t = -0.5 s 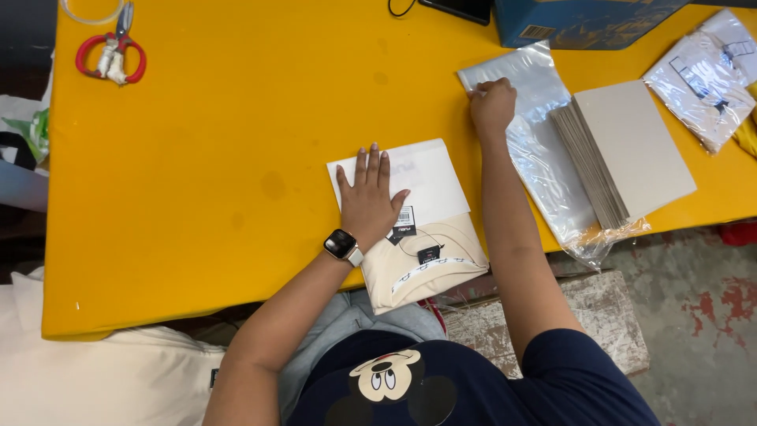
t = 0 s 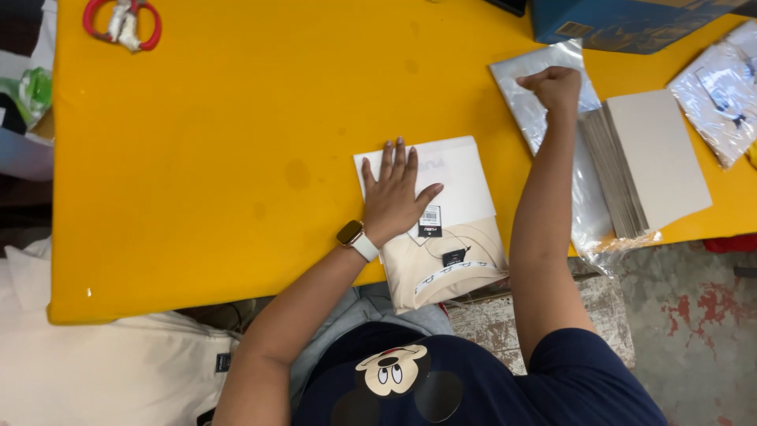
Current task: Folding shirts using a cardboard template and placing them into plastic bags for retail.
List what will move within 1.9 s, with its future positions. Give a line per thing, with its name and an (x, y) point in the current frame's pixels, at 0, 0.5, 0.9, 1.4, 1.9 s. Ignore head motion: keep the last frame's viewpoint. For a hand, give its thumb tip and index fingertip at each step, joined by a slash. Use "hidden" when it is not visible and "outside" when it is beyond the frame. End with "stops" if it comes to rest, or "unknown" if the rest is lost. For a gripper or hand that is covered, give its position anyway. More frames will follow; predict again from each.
clear plastic bag: (558, 140) (514, 98) (334, 31) (348, 64) (355, 45)
left hand: (441, 185)/(412, 149) (442, 190)/(415, 150) (442, 192)/(416, 152) (362, 141)/(357, 112) (361, 102)/(373, 87)
right hand: (516, 80)/(525, 85) (433, 75)/(437, 76) (353, 23)/(354, 14) (418, 135)/(401, 95) (424, 85)/(419, 79)

